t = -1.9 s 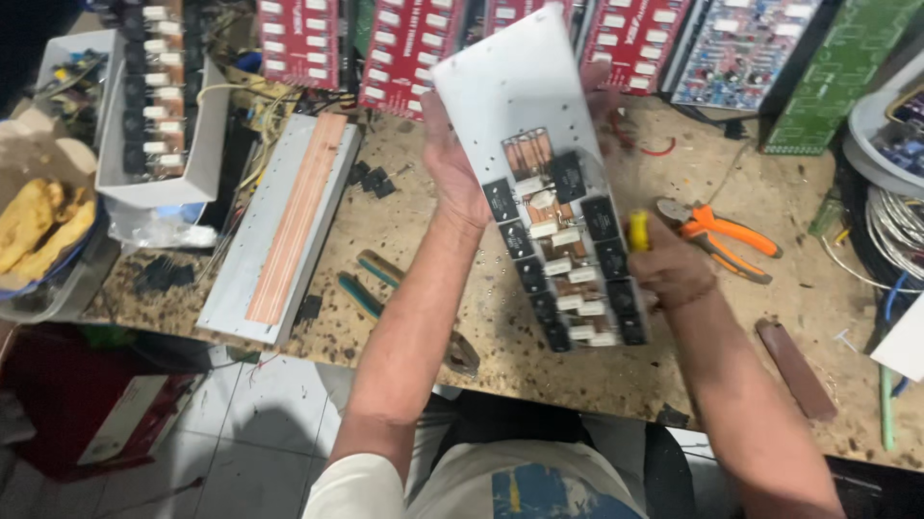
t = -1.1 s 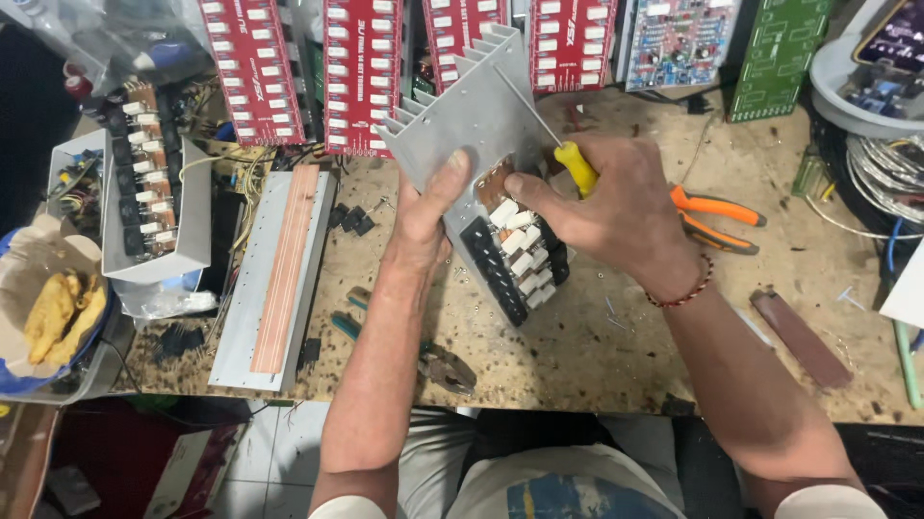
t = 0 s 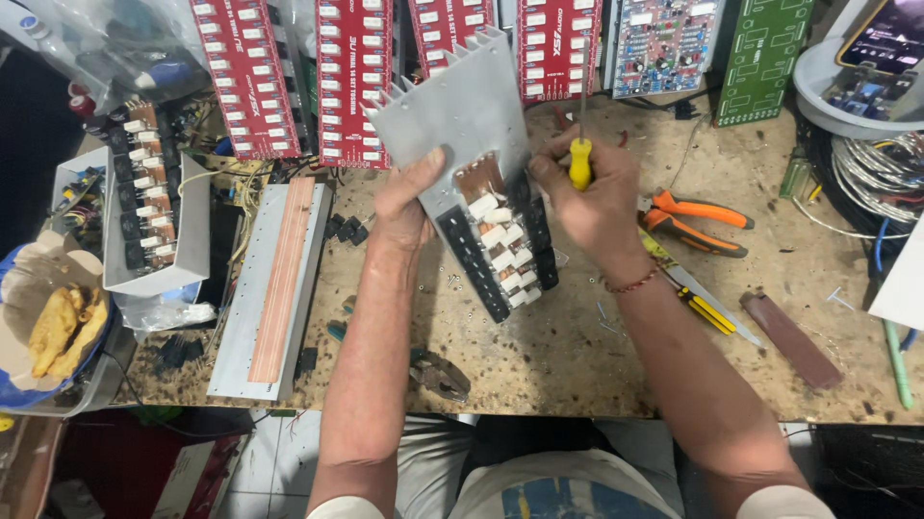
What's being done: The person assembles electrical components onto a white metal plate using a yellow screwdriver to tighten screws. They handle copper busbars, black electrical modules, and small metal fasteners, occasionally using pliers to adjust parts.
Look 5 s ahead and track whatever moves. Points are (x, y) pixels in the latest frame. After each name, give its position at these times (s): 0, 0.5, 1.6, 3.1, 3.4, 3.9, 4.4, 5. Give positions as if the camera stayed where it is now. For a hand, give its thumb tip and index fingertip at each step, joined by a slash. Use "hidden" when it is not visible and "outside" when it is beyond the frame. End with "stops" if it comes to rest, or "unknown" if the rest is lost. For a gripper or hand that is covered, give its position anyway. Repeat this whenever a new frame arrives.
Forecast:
white metal heatsink plate with black modules and copper board: (474, 173) (471, 175) (474, 174) (431, 261) (424, 262) (434, 263) (446, 261) (435, 261)
yellow-handled screwdriver: (580, 140) (583, 147) (566, 157) (476, 240) (517, 240) (522, 242) (607, 214) (589, 243)
left hand: (440, 143)/(447, 103) (450, 147)/(451, 102) (459, 166)/(458, 125) (371, 288)/(381, 250) (364, 286)/(377, 245) (357, 281)/(368, 233) stops
right hand: (534, 159)/(537, 163) (544, 162)/(548, 159) (531, 177)/(528, 166) (435, 264)/(430, 264) (474, 254)/(473, 242) (480, 259)/(471, 255) (554, 228)/(554, 216) (547, 254)/(545, 251)

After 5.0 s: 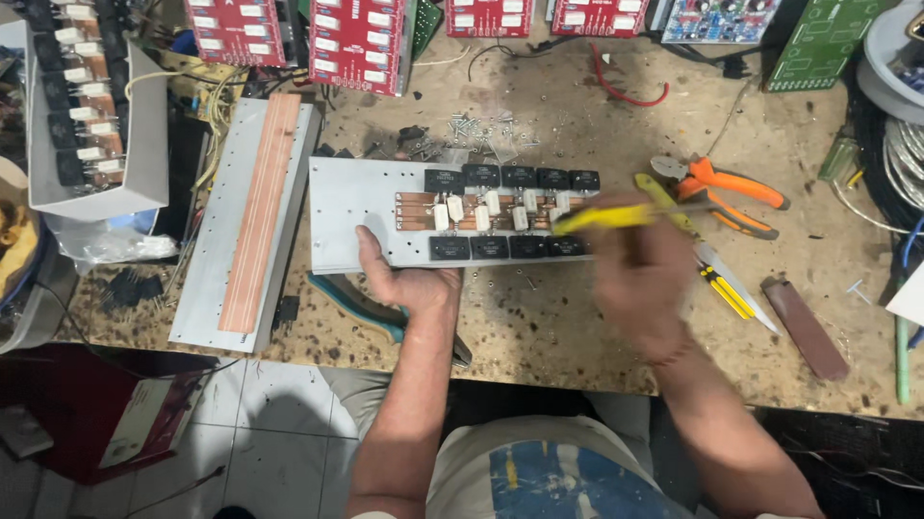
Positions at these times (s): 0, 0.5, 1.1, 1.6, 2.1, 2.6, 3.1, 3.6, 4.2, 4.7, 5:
yellow-handled screwdriver: (650, 213) (622, 217) (748, 203) (748, 220) (736, 239) (749, 151) (662, 166) (630, 160) (583, 165) (596, 149) (511, 180)
left hand: (357, 222)/(367, 171) (352, 223)/(358, 175) (355, 225)/(368, 167) (357, 227)/(368, 167) (363, 206)/(362, 156) (371, 215)/(364, 150) (374, 208)/(370, 152) (364, 214)/(365, 162) (377, 219)/(380, 171) (368, 241)/(367, 208) (400, 256)/(394, 209)
right hand: (597, 221)/(592, 217) (593, 231)/(594, 220) (673, 204)/(672, 190) (684, 210)/(687, 190) (679, 237)/(688, 224) (670, 149)/(694, 135) (618, 170)/(636, 159) (578, 169)/(599, 155) (536, 178)/(550, 159) (540, 165)/(541, 147) (483, 208)/(480, 193)

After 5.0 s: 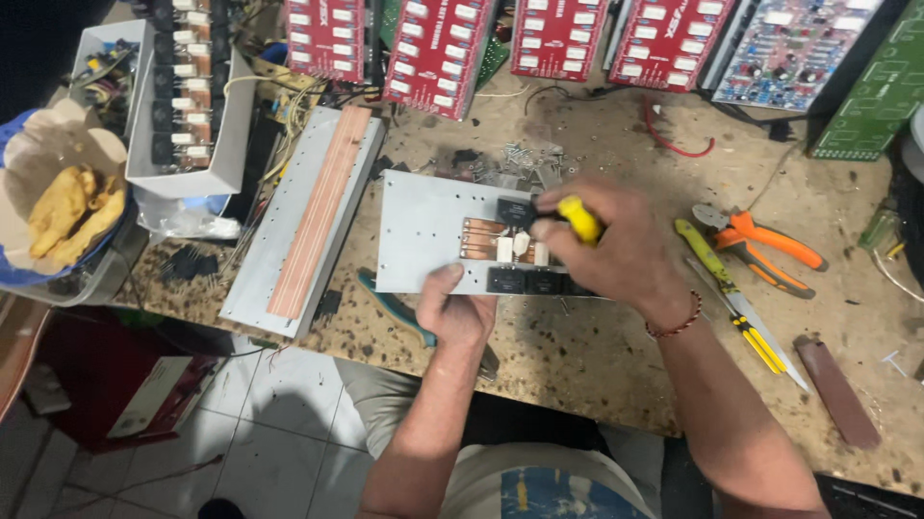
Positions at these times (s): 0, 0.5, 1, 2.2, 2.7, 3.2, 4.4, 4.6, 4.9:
white metal heatsink plate with black modules and copper board: (511, 242) (517, 256) (512, 259) (489, 283) (505, 280) (507, 285) (339, 191) (328, 193) (333, 196)
yellow-handled screwdriver: (569, 206) (538, 175) (539, 176) (776, 239) (675, 215) (560, 143) (590, 221) (557, 302) (532, 239)
left hand: (455, 263)/(454, 220) (470, 297)/(453, 231) (452, 291)/(415, 195) (391, 309)/(366, 288) (480, 339)/(430, 235) (453, 321)/(430, 257) (340, 269)/(224, 244) (343, 279)/(211, 258) (293, 295)/(205, 281)
right hand: (539, 229)/(538, 214) (519, 233)/(519, 210) (510, 217)/(515, 198) (740, 236)/(755, 260) (658, 223)/(657, 211) (548, 151)/(552, 135) (593, 229)/(568, 212) (564, 303)/(526, 267) (542, 221)/(509, 192)

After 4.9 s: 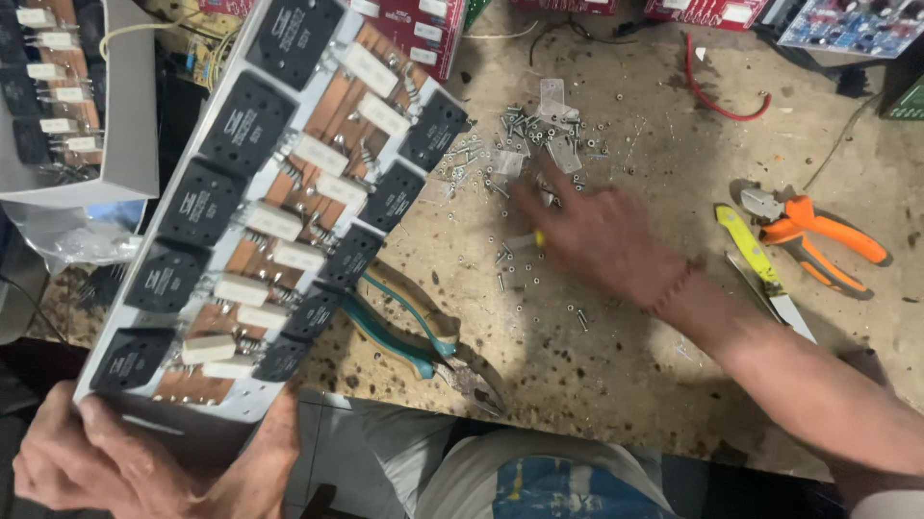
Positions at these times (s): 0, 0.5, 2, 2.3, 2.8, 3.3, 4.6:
white metal heatsink plate with black modules and copper board: (271, 223) (238, 232) (517, 312) stops
yellow-handled screwdriver: (539, 238) (511, 216) (819, 313) (720, 288) (767, 233) (708, 243) (700, 311)
small metal screw: hidden hidden hidden hidden (651, 257) hidden (534, 275)
left hand: (228, 394)/(87, 401) (237, 375)/(68, 413) (477, 388)/(433, 316) (495, 407)/(434, 315) (619, 282)/(650, 253) (547, 253)/(579, 207) (528, 280)/(541, 267)
right hand: (549, 212)/(510, 180) (514, 202)/(455, 175) (715, 299)/(700, 286) (646, 290)/(637, 281) (639, 247)/(662, 240) (636, 252)/(631, 236) (707, 337)/(673, 317)

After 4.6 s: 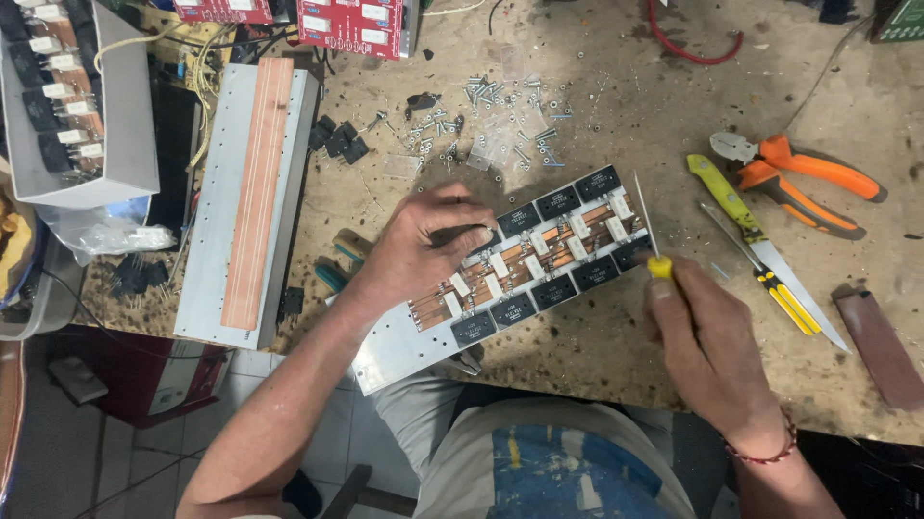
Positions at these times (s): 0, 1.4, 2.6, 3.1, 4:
yellow-handled screwdriver: (658, 259) (566, 216) (576, 196) (513, 230) (664, 222)
small metal screw: (494, 236) (493, 232) (466, 239) (455, 238) (432, 238)
left hand: (489, 242)/(499, 228) (478, 248)/(494, 231) (459, 252)/(474, 232) (463, 259)/(477, 238) (434, 240)/(435, 239)
right hand: (663, 284)/(635, 268) (520, 223)/(508, 211) (537, 209)/(552, 191) (475, 240)/(471, 220) (617, 227)/(639, 209)

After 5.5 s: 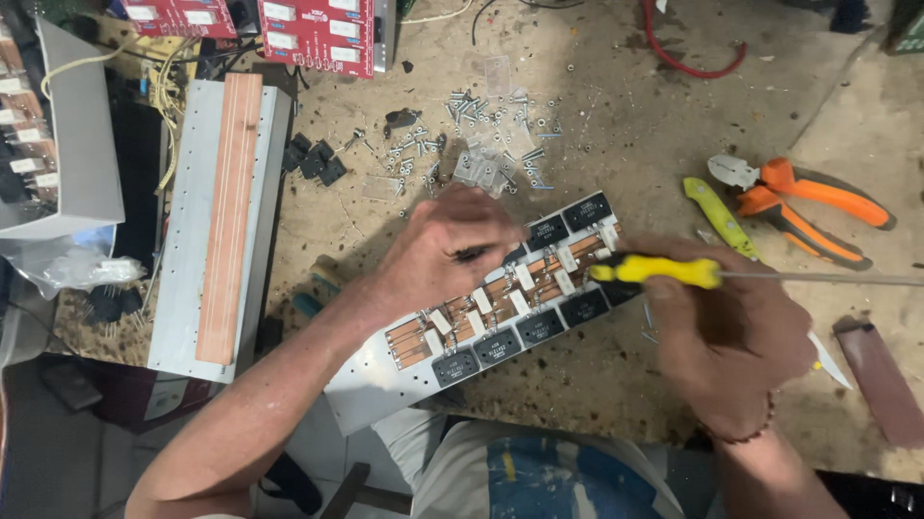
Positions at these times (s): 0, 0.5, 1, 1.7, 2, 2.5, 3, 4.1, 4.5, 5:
yellow-handled screwdriver: (713, 274) (629, 255) (592, 236) (665, 215) (643, 217) (549, 252) (659, 259) (662, 219) (706, 215) (809, 196)
small metal screw: hidden hidden hidden (497, 250) (488, 255) (489, 259) (487, 262) hidden hidden (605, 207)
left hand: (507, 236)/(525, 241) (516, 252)/(489, 184) (516, 249)/(461, 151) (485, 253)/(483, 168) (482, 258)/(472, 169) (480, 263)/(466, 191) (483, 264)/(474, 184) (572, 219)/(570, 153) (569, 225)/(569, 157) (596, 207)/(596, 143)
right hand: (656, 270)/(643, 244) (578, 251)/(592, 238) (560, 234)/(545, 224) (621, 218)/(615, 195) (598, 220)/(597, 200) (508, 254)/(508, 240) (599, 260)/(616, 234) (620, 213)/(620, 206) (655, 211)/(651, 189) (762, 188)/(764, 165)

